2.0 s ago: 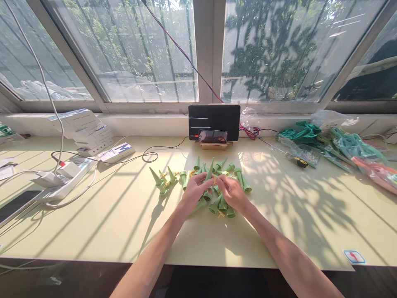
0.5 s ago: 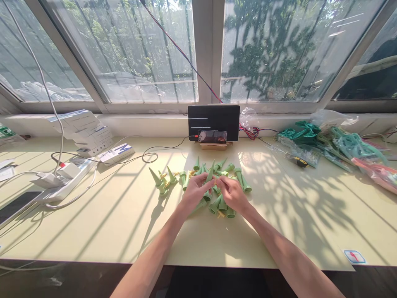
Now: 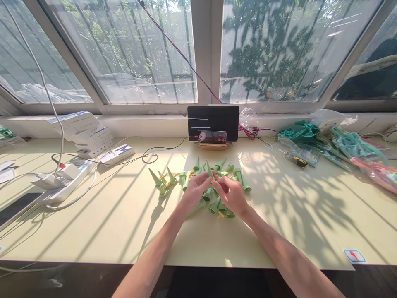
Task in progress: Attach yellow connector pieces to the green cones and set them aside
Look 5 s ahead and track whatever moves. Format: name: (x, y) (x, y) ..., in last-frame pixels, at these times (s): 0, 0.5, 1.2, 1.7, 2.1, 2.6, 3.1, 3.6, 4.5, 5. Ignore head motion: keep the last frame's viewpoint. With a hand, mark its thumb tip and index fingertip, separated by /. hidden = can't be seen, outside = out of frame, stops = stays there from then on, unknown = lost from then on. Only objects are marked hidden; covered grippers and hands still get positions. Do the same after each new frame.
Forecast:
green cone: (210, 172) (211, 172) (210, 174) (202, 174) (165, 155) (163, 159) (170, 172) (170, 172) (169, 168) (169, 168)
yellow connector piece: (215, 176) (216, 176) (215, 177) (208, 177) (172, 156) (169, 160) (173, 166) stops
left hand: (214, 178)/(219, 172) (215, 178)/(221, 172) (216, 180)/(213, 182) (206, 178)/(205, 179) (172, 159)/(169, 155) (168, 160)/(164, 160) (176, 166)/(168, 167) (172, 163)/(168, 164) (186, 174)/(183, 177) (200, 207)/(195, 212)
right hand: (215, 183)/(220, 191) (213, 185)/(219, 192) (220, 176)/(227, 187) (223, 173)/(228, 186) (222, 174)/(224, 186) stops

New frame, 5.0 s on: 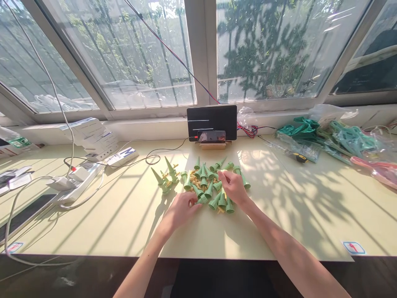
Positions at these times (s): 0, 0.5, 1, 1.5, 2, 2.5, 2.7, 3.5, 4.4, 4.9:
green cone: (200, 200) (194, 187) (213, 169) (210, 166) (207, 166) (209, 170) (210, 169) (199, 165) (195, 165) (195, 164)
left hand: (201, 203)/(196, 208) (197, 187)/(193, 192) (218, 170)/(216, 170) (216, 169)/(218, 170) (211, 167)/(210, 174) (211, 168)/(216, 167) (211, 168)/(216, 166) (203, 163)/(206, 162) (203, 163)/(200, 160) (203, 164)/(200, 161)
right hand: (219, 173)/(224, 185) (220, 173)/(222, 183) (219, 173)/(216, 166) (221, 172)/(217, 173) (216, 177)/(215, 174) (217, 176)/(215, 175) (216, 176)/(215, 175) (218, 174)/(217, 179) (207, 187)/(207, 194) (204, 188)/(204, 192)

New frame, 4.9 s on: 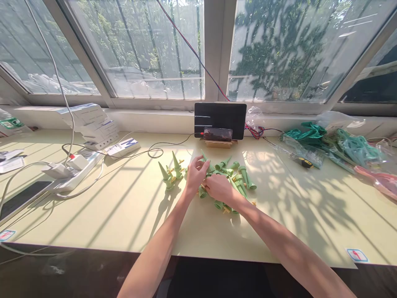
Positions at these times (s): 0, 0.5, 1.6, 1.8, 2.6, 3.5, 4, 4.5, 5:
green cone: (203, 161) hidden (218, 163) (217, 163) (216, 163) (217, 163) stops
right hand: (209, 186)/(208, 190) (207, 183)/(209, 190) (228, 169)/(227, 172) (227, 170)/(227, 172) (226, 172)/(222, 169) (227, 172)/(223, 172) stops

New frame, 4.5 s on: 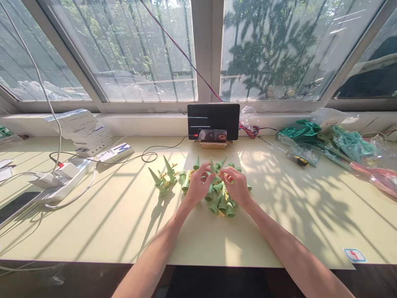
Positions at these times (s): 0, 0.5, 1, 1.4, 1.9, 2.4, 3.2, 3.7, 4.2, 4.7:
left hand: (215, 174)/(214, 166) (214, 174)/(214, 164) (219, 179)/(218, 168) (217, 177)/(216, 168) (217, 178)/(218, 170) (220, 180)/(217, 168) (216, 178)/(219, 166) stops

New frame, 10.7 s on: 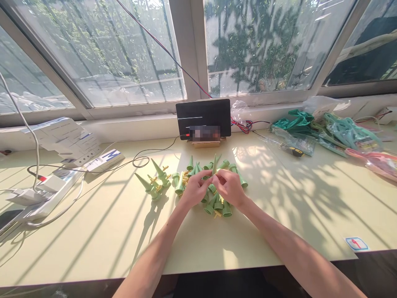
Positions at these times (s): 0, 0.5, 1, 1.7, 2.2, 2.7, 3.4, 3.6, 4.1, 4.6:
green cone: (214, 169) (214, 169) (214, 168) (204, 164) (209, 175) stops
left hand: (213, 178)/(215, 173) (214, 178)/(215, 173) (213, 177)/(215, 171) (205, 172)/(205, 164) (212, 178)/(208, 174) (202, 168)/(202, 176) (204, 171)/(202, 183) (198, 168)/(197, 181) (194, 166)/(195, 179) (196, 166)/(198, 177)
right hand: (215, 177)/(222, 185) (215, 177)/(221, 185) (214, 176)/(221, 184) (222, 165)/(224, 176) (223, 164)/(227, 176) (222, 165)/(226, 175) (214, 176)/(217, 181) (211, 193)/(218, 199) (205, 190)/(208, 197) (205, 187)/(207, 195)

